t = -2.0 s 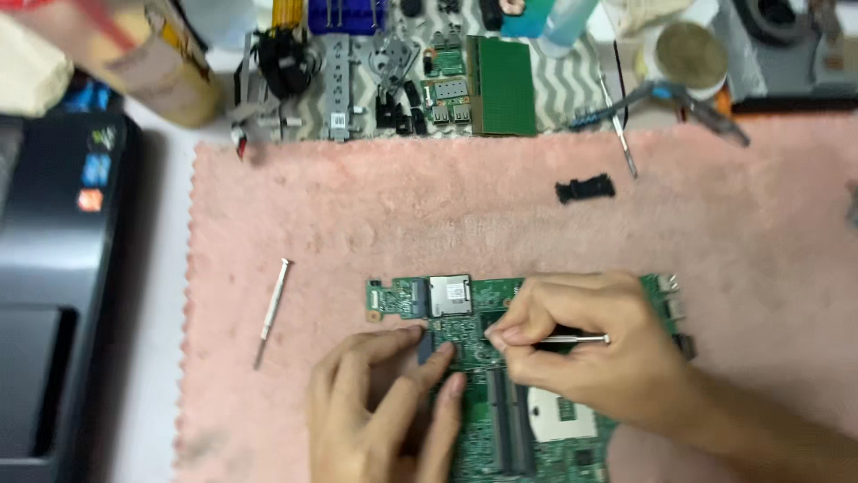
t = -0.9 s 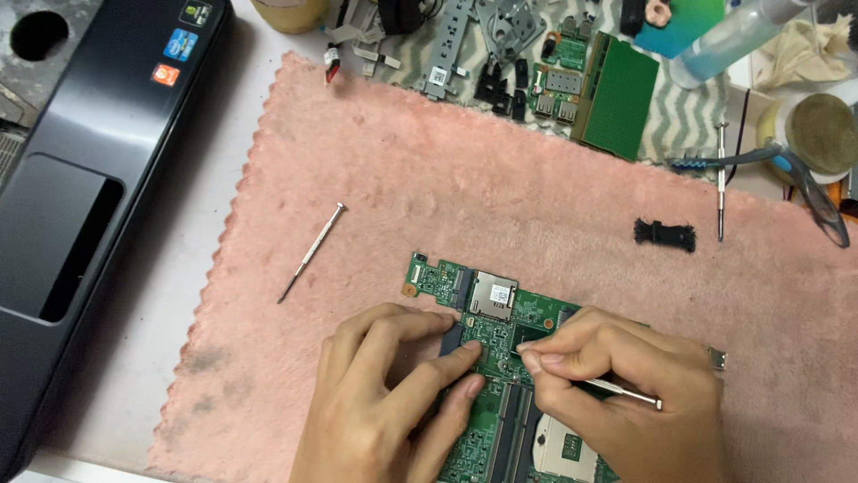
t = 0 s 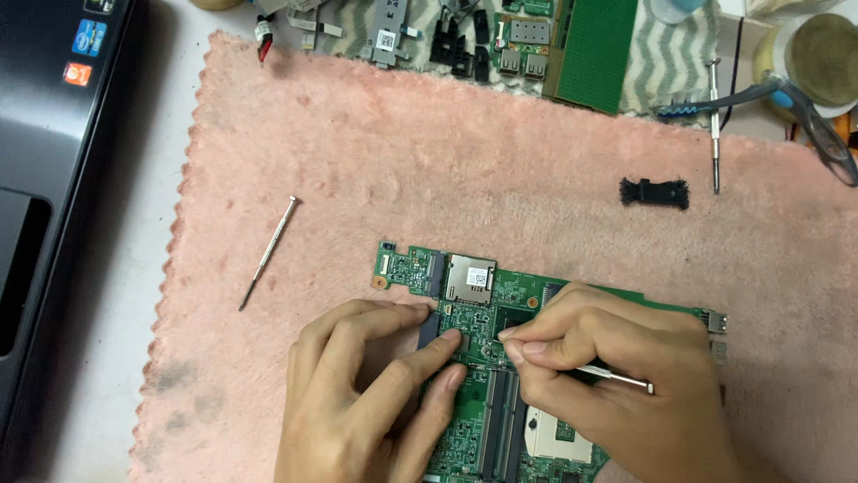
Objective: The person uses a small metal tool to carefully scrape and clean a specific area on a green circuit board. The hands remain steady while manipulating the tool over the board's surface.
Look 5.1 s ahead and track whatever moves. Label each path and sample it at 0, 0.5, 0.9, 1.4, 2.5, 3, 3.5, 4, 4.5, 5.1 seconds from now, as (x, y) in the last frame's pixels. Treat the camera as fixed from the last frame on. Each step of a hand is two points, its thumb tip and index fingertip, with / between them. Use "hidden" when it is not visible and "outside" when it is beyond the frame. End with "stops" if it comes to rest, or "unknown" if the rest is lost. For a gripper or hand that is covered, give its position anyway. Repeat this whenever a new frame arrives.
small silver precision screwdriver: (575, 365) (573, 368) (582, 367) (579, 371) (577, 374) (578, 370) (577, 373) (579, 372) (569, 375) (558, 378)
left hand: (458, 361)/(456, 339) (456, 364)/(455, 336) (465, 360)/(456, 339) (466, 358)/(457, 346) (463, 361)/(454, 352) (462, 360)/(453, 350) (461, 363)/(453, 355) (458, 366)/(449, 357) (454, 363)/(442, 357) (447, 364)/(438, 357)
right hand: (508, 354)/(540, 374) (510, 357)/(545, 378) (514, 357)/(564, 380) (514, 368)/(557, 389) (507, 370)/(540, 383) (509, 366)/(543, 385) (507, 362)/(550, 387) (504, 361)/(565, 400) (495, 363)/(537, 391) (482, 375)/(515, 392)

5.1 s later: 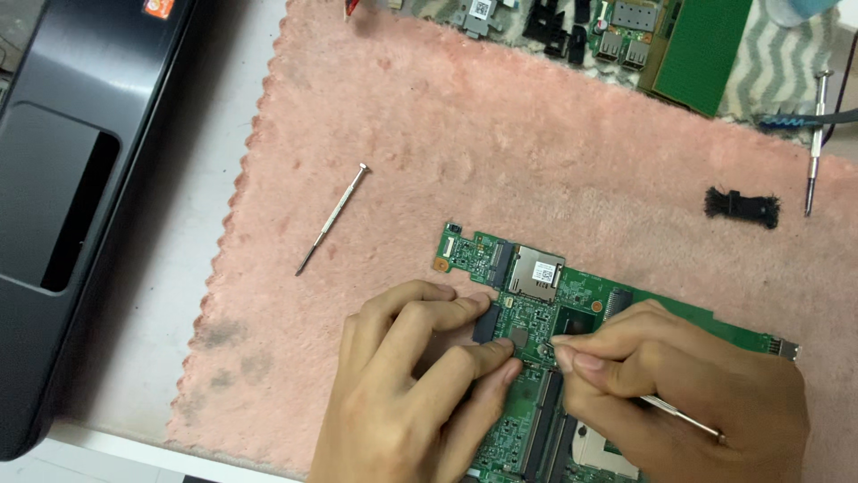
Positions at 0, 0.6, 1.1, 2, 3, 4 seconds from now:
right hand: (545, 376)/(583, 398) (546, 357)/(593, 396) (560, 349)/(612, 394) (559, 349)/(605, 388) (555, 346)/(601, 388) (560, 350)/(606, 396)

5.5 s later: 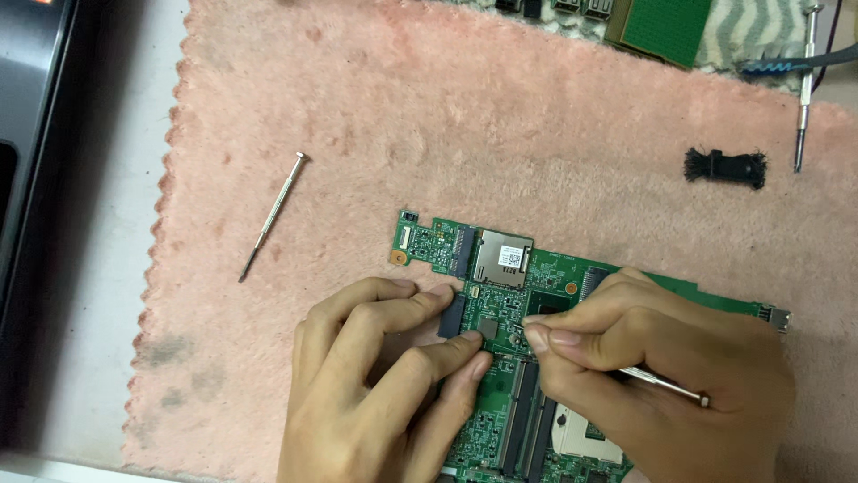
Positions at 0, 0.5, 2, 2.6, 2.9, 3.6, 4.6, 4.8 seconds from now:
small silver precision screwdriver: (614, 365) (619, 365) (619, 342) (621, 346) (619, 346) (620, 349) (618, 348) (613, 344)
right hand: (526, 329)/(574, 371) (530, 323)/(574, 374) (557, 325)/(577, 309) (556, 327)/(570, 324) (556, 314)/(580, 334) (559, 323)/(579, 335) (563, 331)/(598, 339) (560, 325)/(595, 336)

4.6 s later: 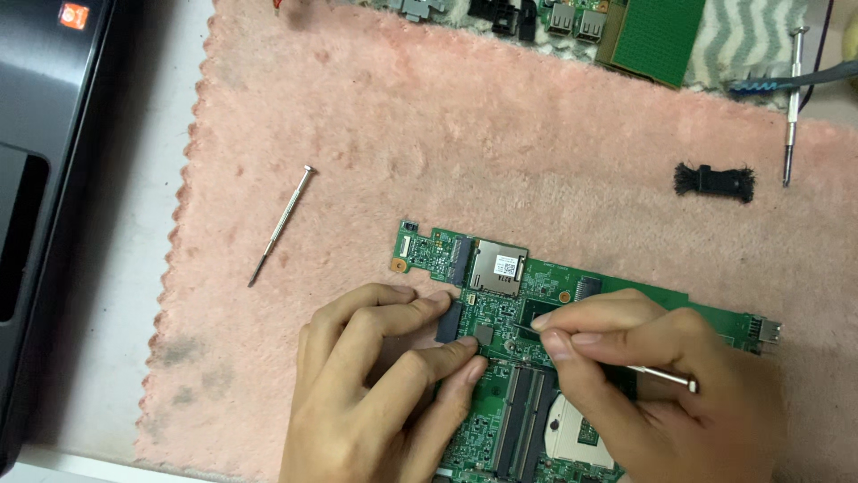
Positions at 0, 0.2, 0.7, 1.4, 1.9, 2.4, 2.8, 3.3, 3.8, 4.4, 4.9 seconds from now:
right hand: (556, 340)/(588, 348) (552, 333)/(585, 345) (557, 328)/(582, 341) (562, 325)/(582, 350) (559, 323)/(611, 361) (552, 329)/(585, 346) (568, 324)/(608, 350) (559, 330)/(603, 355) (567, 318)/(603, 351) (560, 318)/(581, 346) (563, 322)/(604, 344)

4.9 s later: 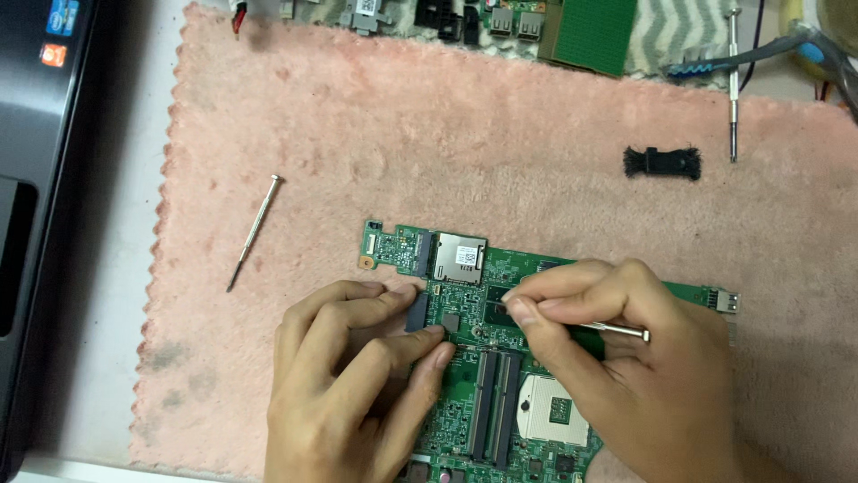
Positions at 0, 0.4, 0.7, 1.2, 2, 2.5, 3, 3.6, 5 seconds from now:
right hand: (521, 304)/(558, 321) (520, 295)/(547, 316) (518, 295)/(550, 317) (508, 302)/(535, 321) (513, 282)/(549, 319) stops

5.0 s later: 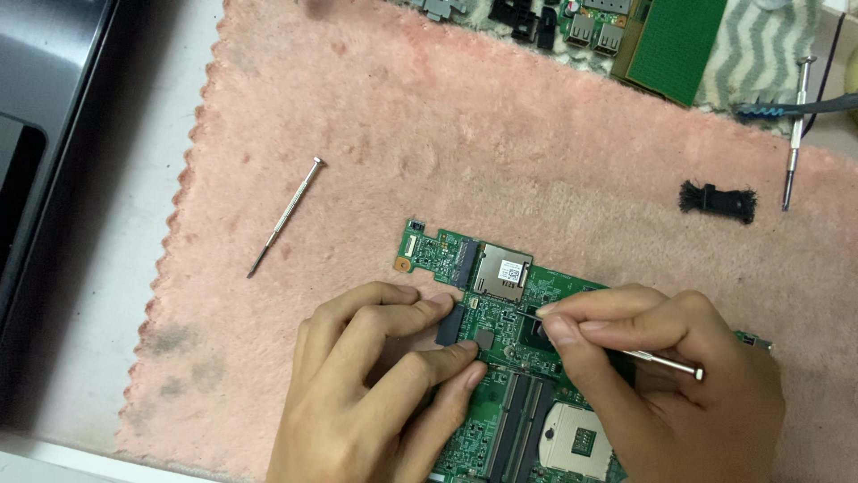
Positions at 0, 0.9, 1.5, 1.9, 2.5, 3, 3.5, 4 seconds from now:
small silver precision screwdriver: (613, 345) (609, 344) (607, 344) (609, 344) (609, 346) (611, 342) (608, 347) (593, 361)
right hand: (561, 304)/(592, 348) (558, 305)/(592, 351) (558, 307)/(591, 356) (559, 307)/(593, 354) (558, 305)/(586, 350) (560, 302)/(598, 346) (552, 309)/(585, 345) (534, 335)/(558, 342)

